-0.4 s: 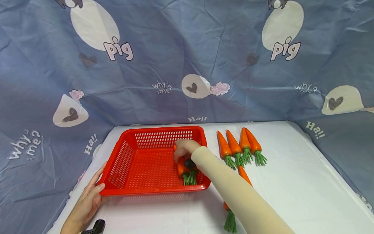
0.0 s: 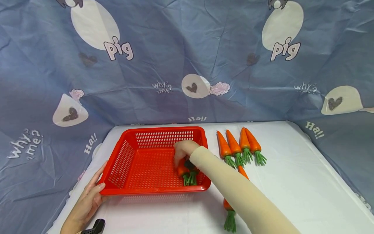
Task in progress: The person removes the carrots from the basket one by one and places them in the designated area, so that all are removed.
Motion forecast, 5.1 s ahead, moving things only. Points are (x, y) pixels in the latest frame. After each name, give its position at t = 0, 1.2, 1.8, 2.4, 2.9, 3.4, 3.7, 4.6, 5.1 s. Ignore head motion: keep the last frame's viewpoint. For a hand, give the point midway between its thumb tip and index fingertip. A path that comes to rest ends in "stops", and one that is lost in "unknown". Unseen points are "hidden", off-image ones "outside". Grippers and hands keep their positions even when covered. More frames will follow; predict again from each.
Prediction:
orange carrot with green top: (182, 169) (180, 164) (177, 162) (174, 162) (172, 157) (174, 151) (177, 148) (193, 144) (203, 143)
right hand: (173, 162) (172, 160) (169, 158) (167, 158) (164, 149) (166, 141) (170, 139) (186, 133) (197, 133)

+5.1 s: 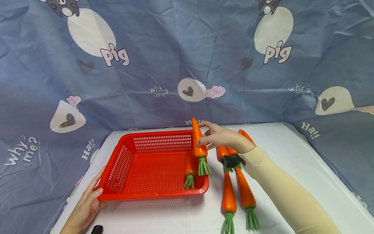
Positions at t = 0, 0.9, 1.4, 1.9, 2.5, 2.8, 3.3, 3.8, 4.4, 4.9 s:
orange carrot with green top: (199, 146) (227, 152) (248, 161) (260, 170) (265, 185) (265, 191) (264, 192) (262, 190) (261, 188) (255, 193)
right hand: (193, 136) (220, 143) (238, 151) (250, 160) (254, 174) (254, 179) (253, 183) (250, 180) (249, 179) (254, 170)

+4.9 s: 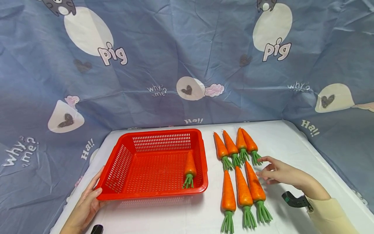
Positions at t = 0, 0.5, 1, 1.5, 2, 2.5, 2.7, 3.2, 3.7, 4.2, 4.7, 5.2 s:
orange carrot with green top: (191, 167) (191, 167) (191, 167) (191, 167) (191, 167) (191, 167) (191, 167) (189, 168) (176, 170) (168, 180) (167, 186) (166, 186)
right hand: (254, 168) (237, 156) (218, 147) (195, 146) (181, 148) (177, 160) (179, 164) (180, 168) (172, 165) (168, 170) (166, 181) (166, 185)

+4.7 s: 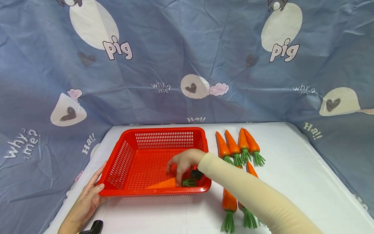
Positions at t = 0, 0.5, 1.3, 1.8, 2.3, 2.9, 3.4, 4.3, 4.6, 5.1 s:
orange carrot with green top: (169, 184) (168, 184) (167, 175) (167, 169) (169, 158) (177, 147) (183, 142) (200, 140) (204, 139) (216, 140)
right hand: (168, 179) (168, 183) (168, 175) (167, 170) (168, 160) (174, 149) (180, 144) (196, 141) (201, 140) (215, 141)

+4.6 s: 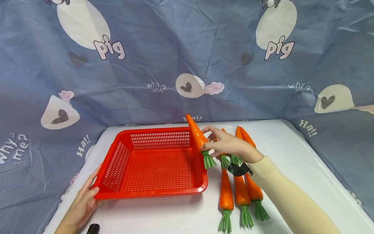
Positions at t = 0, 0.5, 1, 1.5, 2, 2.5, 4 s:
orange carrot with green top: (200, 139) (212, 140) (219, 142) (226, 144) (238, 150) (252, 157) (274, 192)
right hand: (197, 141) (211, 141) (219, 143) (225, 146) (238, 151) (251, 159) (271, 192)

